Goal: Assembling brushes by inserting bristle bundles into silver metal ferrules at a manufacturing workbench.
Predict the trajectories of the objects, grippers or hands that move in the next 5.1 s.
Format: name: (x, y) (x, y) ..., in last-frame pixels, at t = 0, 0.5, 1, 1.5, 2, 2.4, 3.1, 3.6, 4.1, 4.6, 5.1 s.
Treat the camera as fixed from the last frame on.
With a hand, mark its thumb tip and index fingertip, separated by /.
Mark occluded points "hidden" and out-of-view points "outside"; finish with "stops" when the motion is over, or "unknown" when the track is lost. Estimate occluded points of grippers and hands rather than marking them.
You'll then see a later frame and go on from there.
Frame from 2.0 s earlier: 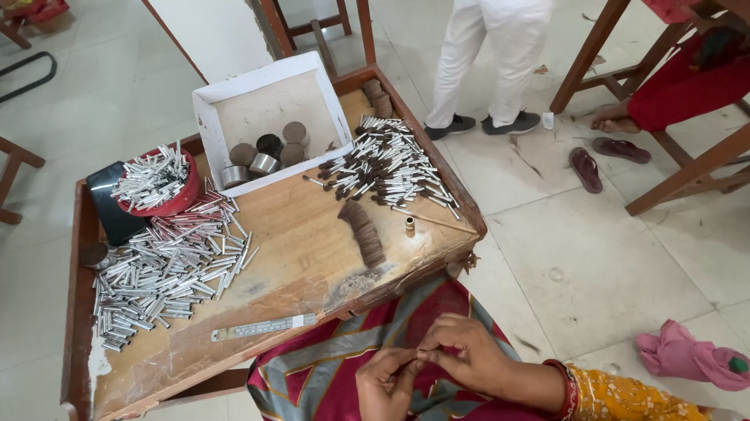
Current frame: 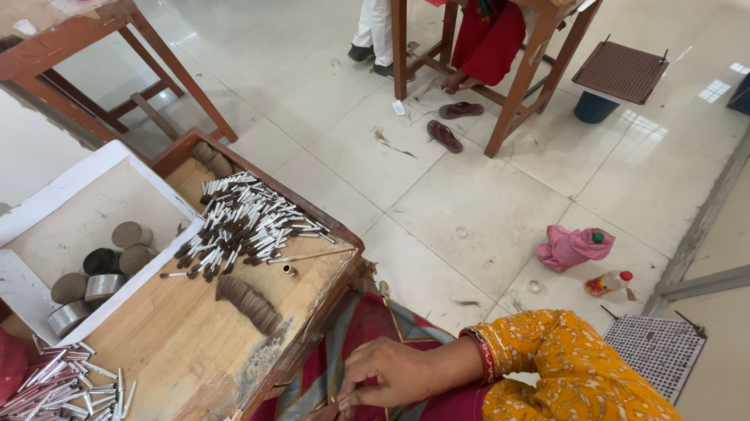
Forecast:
brown bristle bundle: hidden hidden hidden (344, 374) (348, 377) hidden hidden hidden hidden (313, 308) (317, 289)
silver metal ferrule: hidden hidden hidden (331, 389) (330, 392) (318, 392) (319, 382) (322, 382) (326, 380) (322, 381) (338, 372)
right hand: (350, 404)/(347, 399) (347, 406)/(342, 403) (347, 398)/(328, 385) (345, 379)/(300, 379) (344, 373)/(300, 381) (341, 381)/(316, 367) (329, 382)/(325, 377) (336, 384)/(331, 371) (327, 376)/(324, 371) (320, 310)/(314, 300) (345, 375)/(331, 373)

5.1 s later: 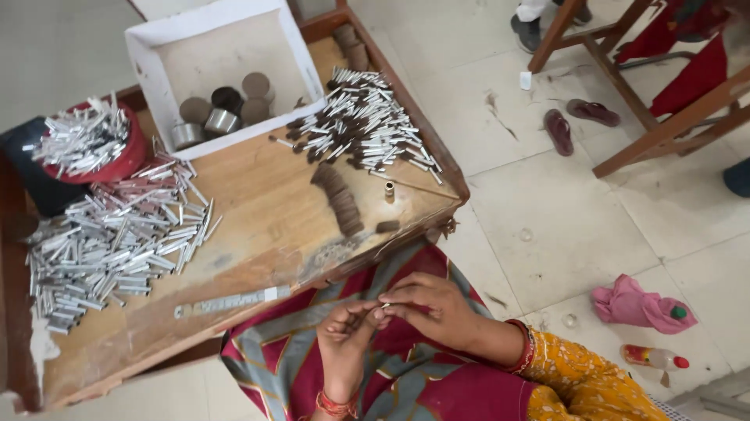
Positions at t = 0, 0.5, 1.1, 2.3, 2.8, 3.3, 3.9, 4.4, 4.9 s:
brown bristle bundle: (388, 226) (388, 226) (388, 226) (389, 228) (390, 234) (387, 232) (390, 241) (393, 262) (397, 288)
left hand: (376, 313)/(374, 303) (370, 316)/(363, 295) (374, 318)/(363, 300) (262, 273)/(245, 257) (359, 262)/(368, 218) (369, 257)/(361, 213) (304, 281)/(323, 263) (374, 277)/(370, 266) (385, 289)/(384, 283)
right hand: (395, 312)/(385, 304) (397, 300)/(392, 293) (399, 300)/(394, 294) (398, 242)/(391, 226) (394, 241)/(384, 217) (416, 247)/(393, 198) (405, 244)/(385, 231) (396, 268)/(387, 253) (405, 298)/(395, 280)

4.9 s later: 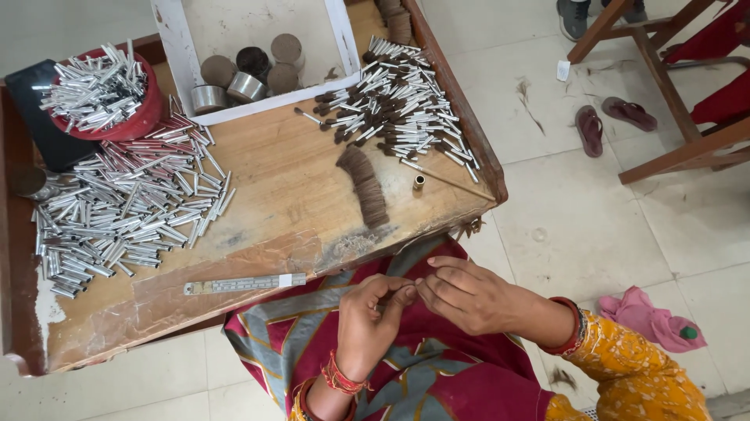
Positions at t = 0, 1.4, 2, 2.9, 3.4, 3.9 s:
brown bristle bundle: (416, 284) (471, 242) (410, 267) (393, 277) (393, 273) hidden
small brass cylinder mold: (418, 184) (438, 191) (397, 271) (389, 280) (391, 277) (383, 246)
left hand: (409, 288)/(408, 283) (437, 199)/(431, 190) (390, 280)/(386, 266) (386, 289)/(372, 267) (388, 287)/(370, 259) (265, 231)/(260, 227)
right hand: (429, 302)/(422, 282) (474, 261)/(475, 254) (422, 265)/(414, 262) (403, 296)/(389, 263) (400, 292)/(387, 255) (380, 257)/(377, 243)

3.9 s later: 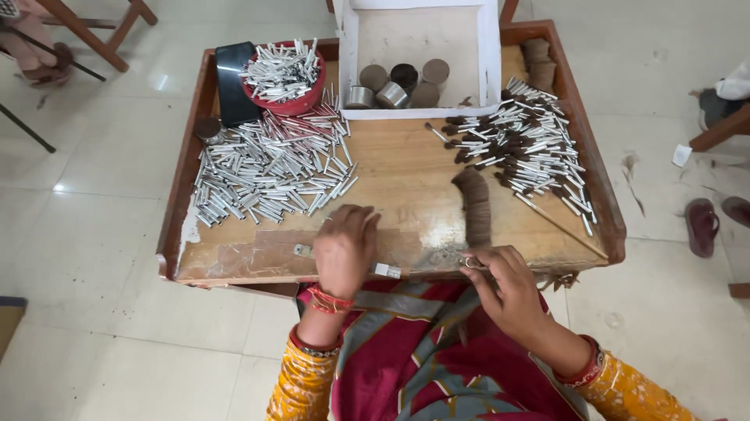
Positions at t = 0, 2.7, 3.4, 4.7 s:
small brass cylinder mold: (471, 262) (452, 257) (466, 257) (464, 258)

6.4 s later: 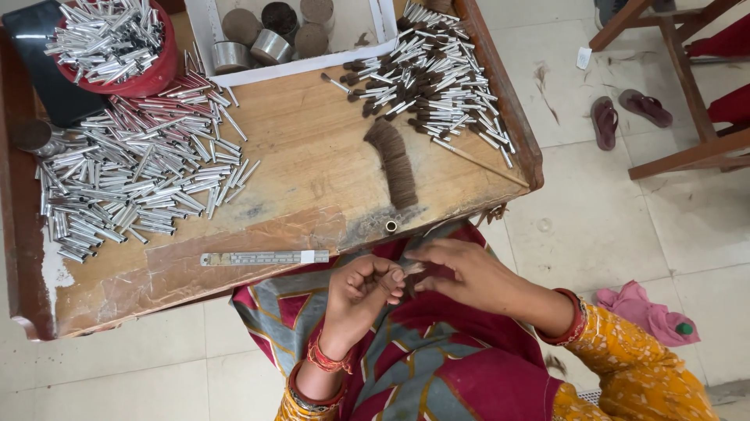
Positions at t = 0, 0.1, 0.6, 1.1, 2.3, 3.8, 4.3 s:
left hand: (395, 273)/(398, 272) (399, 274)/(402, 274) (400, 280)/(402, 277) (238, 205)/(238, 201) (394, 269)/(395, 269) (386, 274)/(380, 268) (389, 276)/(387, 272)
right hand: (426, 282)/(412, 260) (423, 285)/(406, 257) (423, 286)/(408, 275) (434, 269)/(421, 260) (427, 281)/(420, 271) (411, 294)/(405, 245) (419, 288)/(408, 267)

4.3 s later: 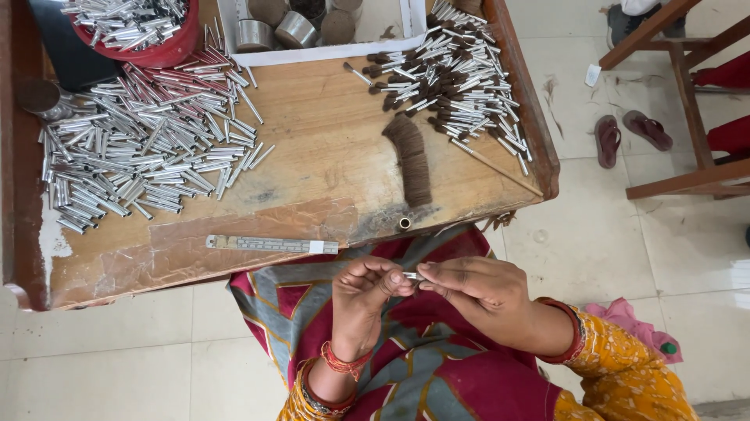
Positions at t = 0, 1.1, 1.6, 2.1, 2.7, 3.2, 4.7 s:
brown bristle bundle: (424, 277) hidden (386, 246) hidden hidden (411, 244) (379, 277)
silver metal ferrule: (410, 276) (404, 272) (370, 242) (374, 237) (368, 234) (410, 249) (384, 267)
wooden stick with metal tip: (497, 167) (497, 167) (496, 171) (441, 256) (474, 212) (489, 175) (489, 175)
left hand: (398, 274)/(396, 270) (397, 272)/(395, 261) (373, 248)/(371, 238) (373, 242)/(370, 235) (379, 244)/(372, 234) (411, 259)/(403, 247) (356, 285)/(355, 270)
right hand: (431, 288)/(423, 267) (419, 280)/(419, 261) (489, 179)/(486, 158) (443, 262)/(427, 247) (468, 223)/(453, 203) (424, 247)/(419, 232) (396, 276)/(392, 266)

